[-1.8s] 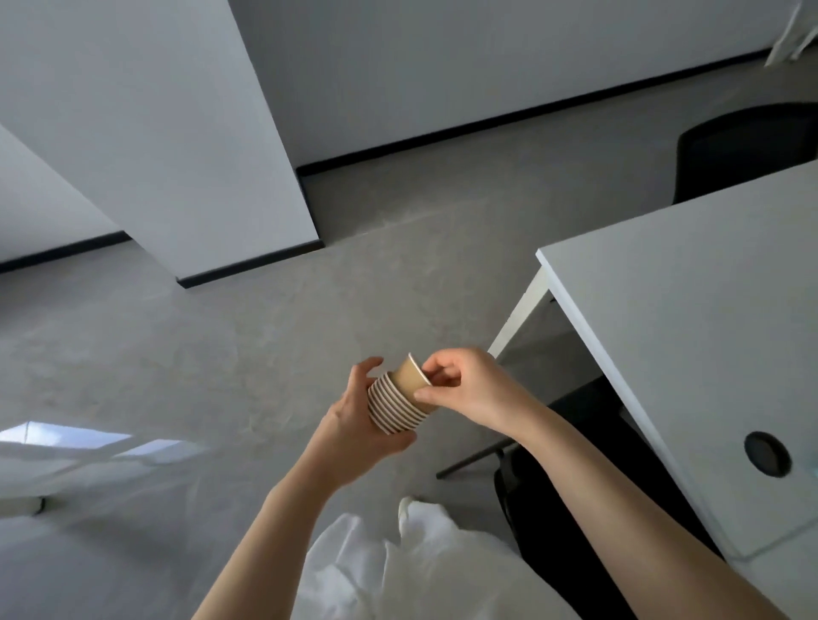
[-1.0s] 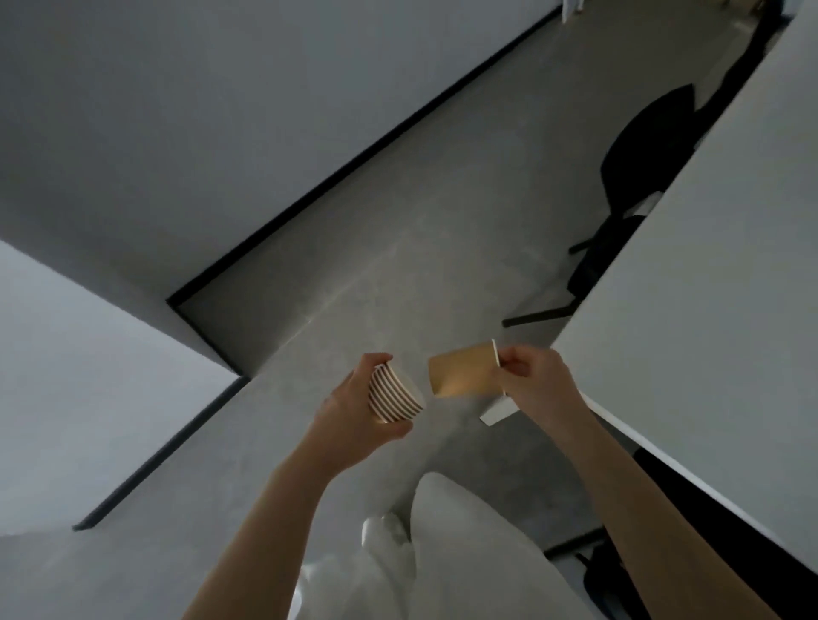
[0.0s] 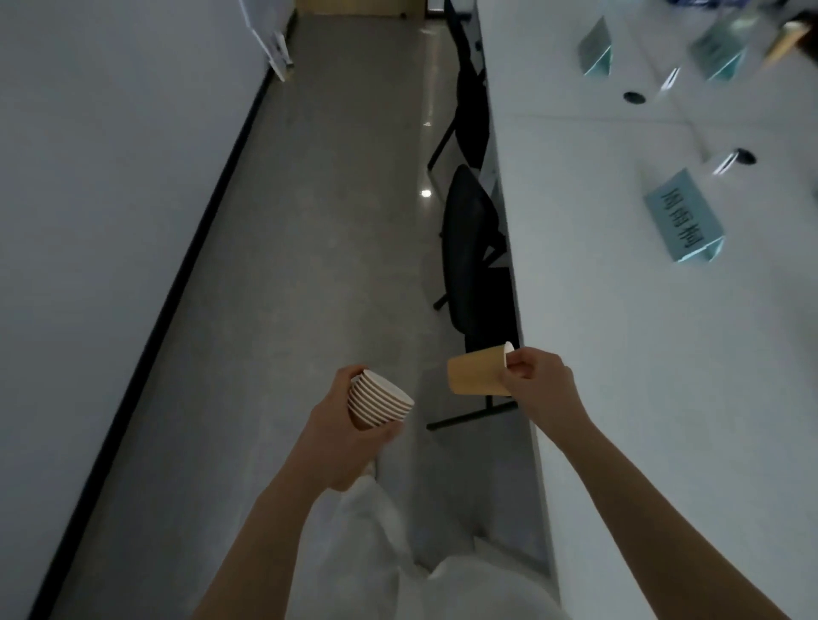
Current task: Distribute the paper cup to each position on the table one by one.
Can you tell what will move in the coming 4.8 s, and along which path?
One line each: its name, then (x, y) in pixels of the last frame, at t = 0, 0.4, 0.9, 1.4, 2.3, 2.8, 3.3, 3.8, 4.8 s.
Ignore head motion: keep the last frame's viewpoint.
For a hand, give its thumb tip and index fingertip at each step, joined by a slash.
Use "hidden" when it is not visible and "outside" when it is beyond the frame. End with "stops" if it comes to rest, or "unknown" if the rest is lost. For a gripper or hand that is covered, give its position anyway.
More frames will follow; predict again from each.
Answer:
stack of paper cups: (372, 409) (382, 253) (452, 183) (454, 165) (376, 80) (407, 26) outside outside outside
brown paper cup: (481, 372) (523, 268) (587, 243) (597, 250) (597, 250) hidden hidden hidden hidden
brown paper cup: hidden hidden hidden hidden (398, 146) (435, 84) (502, 69) (538, 97) (540, 105)
left hand: (400, 422)/(373, 368) (402, 267)/(393, 227) (467, 196)/(461, 164) (468, 175)/(464, 149) (380, 84)/(393, 76) (414, 30)/(418, 20) (446, 2)/outside outside outside
right hand: (505, 365)/(503, 359) (534, 259)/(534, 258) (596, 226)/(592, 230) (549, 178)/(559, 179) (387, 77)/(391, 78) (441, 14)/(442, 15) (504, 5)/(507, 5) (523, 33)/(527, 35) outside

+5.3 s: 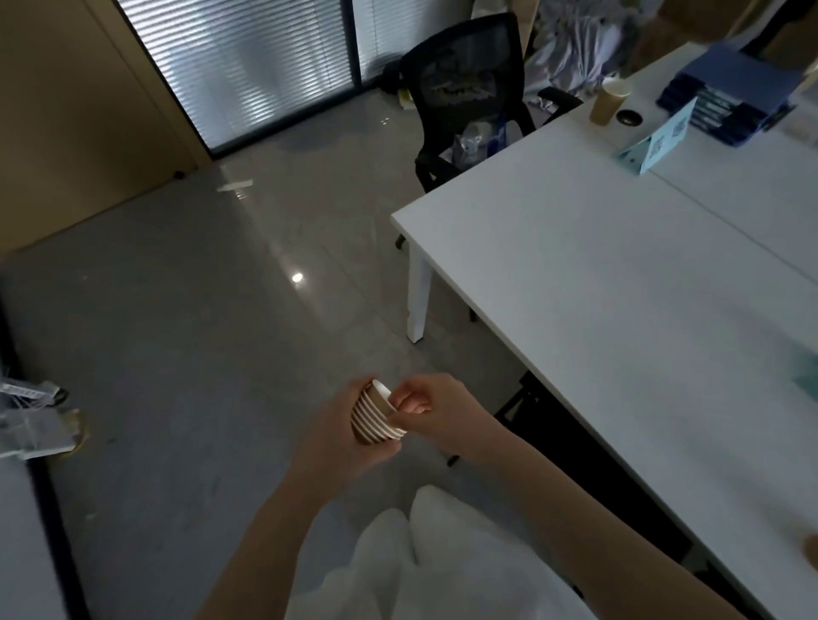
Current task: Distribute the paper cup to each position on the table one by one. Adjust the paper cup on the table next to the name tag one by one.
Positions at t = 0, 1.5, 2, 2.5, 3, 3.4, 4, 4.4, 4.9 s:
stack of paper cups: (372, 418) (361, 129) (446, 122) (490, 170) (480, 198) (482, 170) stops
left hand: (401, 443)/(377, 379) (363, 54)/(352, 51) (461, 57)/(449, 59) (512, 118)/(506, 119) (489, 166)/(486, 161) (488, 133)/(490, 140) (551, 137)/(565, 132) (557, 167)/(571, 153) (558, 168)/(572, 153)
right hand: (392, 420)/(386, 410) (335, 93)/(352, 98) (433, 85)/(448, 93) (480, 135)/(491, 150) (478, 182)/(488, 191) (483, 164)/(486, 165) (587, 120)/(602, 121) (600, 112)/(633, 111) (593, 105)/(620, 105)

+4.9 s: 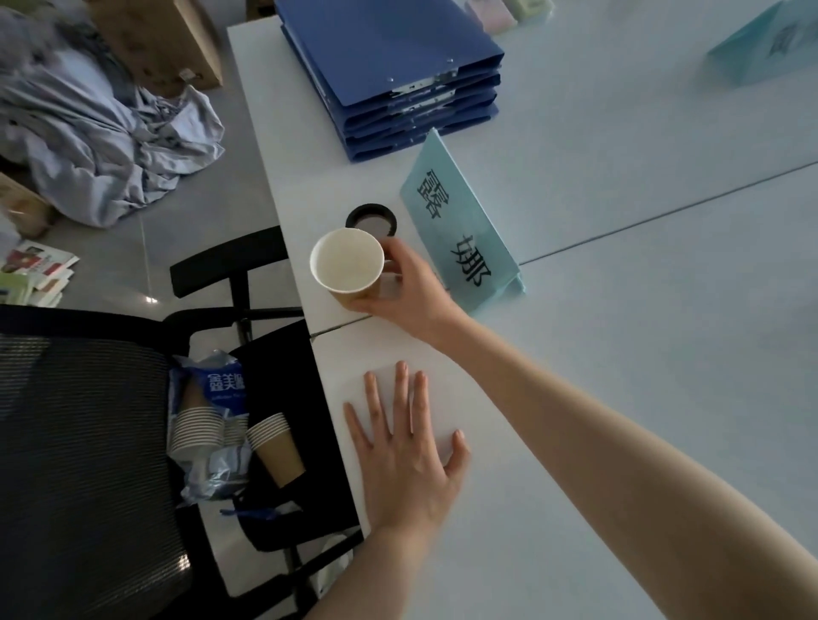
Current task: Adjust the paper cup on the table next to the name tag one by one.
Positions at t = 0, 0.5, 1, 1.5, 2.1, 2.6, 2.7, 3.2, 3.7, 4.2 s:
brown paper cup: (349, 267) (543, 337) (532, 329) (532, 329) (532, 329) (532, 329) (532, 329) hidden hidden hidden
left hand: (453, 436)/(417, 380) (451, 435)/(414, 384) (454, 435)/(421, 377) outside/(508, 616) outside outside outside outside outside outside
right hand: (348, 306)/(368, 252) (517, 373)/(559, 329) (549, 453)/(578, 402) outside outside outside outside outside outside outside

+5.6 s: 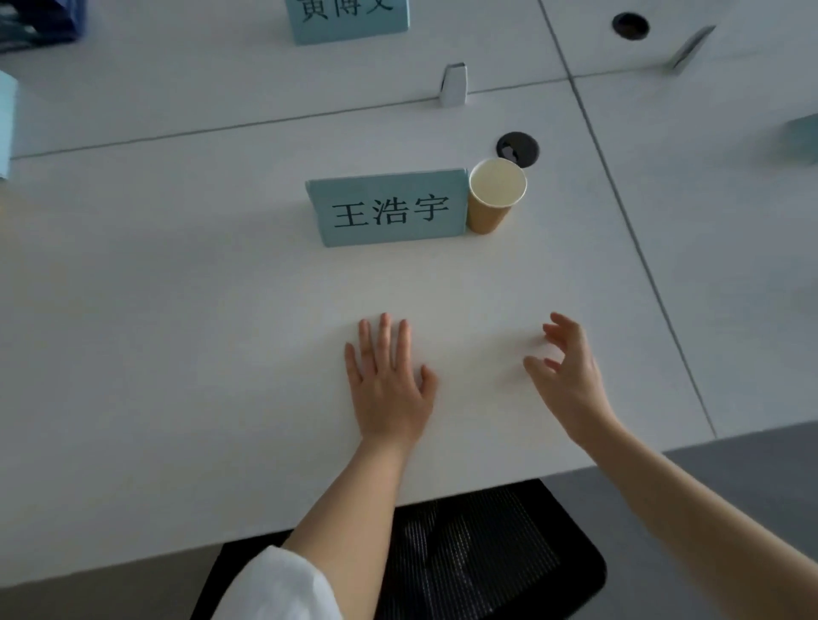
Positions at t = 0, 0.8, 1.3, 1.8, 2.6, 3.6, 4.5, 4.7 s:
left hand: (419, 374)/(400, 331) outside/(806, 483) outside outside outside outside outside outside
right hand: (530, 359)/(552, 315) outside outside outside outside outside outside outside

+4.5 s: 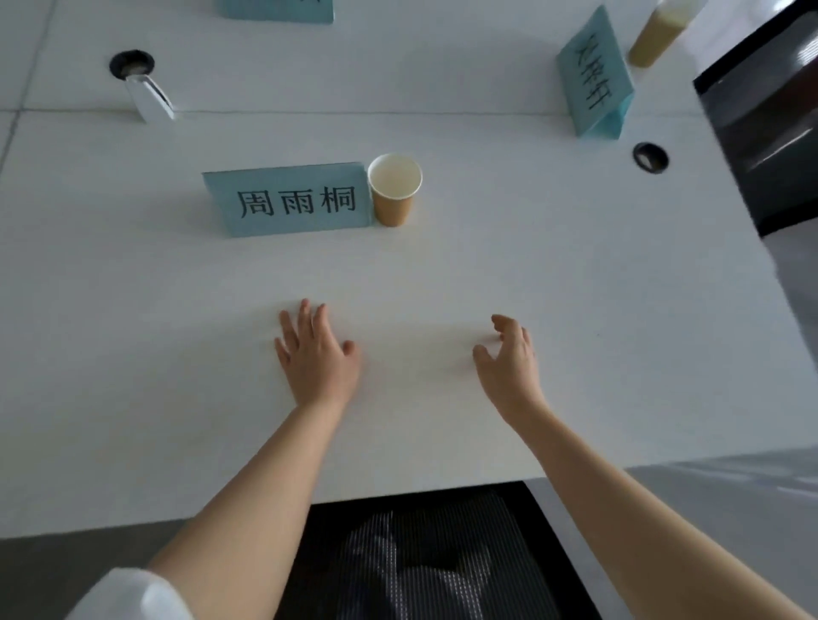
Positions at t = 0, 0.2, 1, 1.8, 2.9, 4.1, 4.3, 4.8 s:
brown paper cup: (662, 32) (662, 32) (662, 32) (662, 32) (662, 32) (662, 32) (655, 28) outside
left hand: (344, 346)/(318, 310) (422, 395)/(409, 360) outside outside outside (677, 88)/(651, 88) (664, 88)/(632, 86) (662, 89)/(631, 87)
right hand: (482, 349)/(495, 317) (557, 402)/(566, 372) outside outside outside (704, 18)/(666, 4) (677, 39)/(635, 19) outside

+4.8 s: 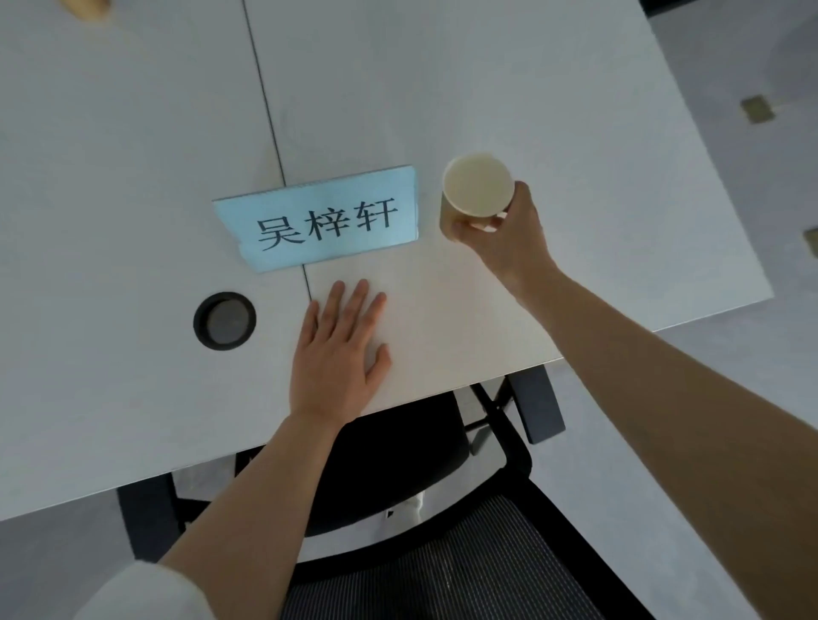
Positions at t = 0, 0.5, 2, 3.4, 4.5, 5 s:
brown paper cup: (474, 194) (449, 186) (439, 190) (439, 190) hidden hidden
left hand: (379, 345)/(373, 294) (376, 345)/(371, 296) outside outside outside outside
right hand: (442, 218)/(488, 192) (445, 234)/(473, 203) outside outside outside outside

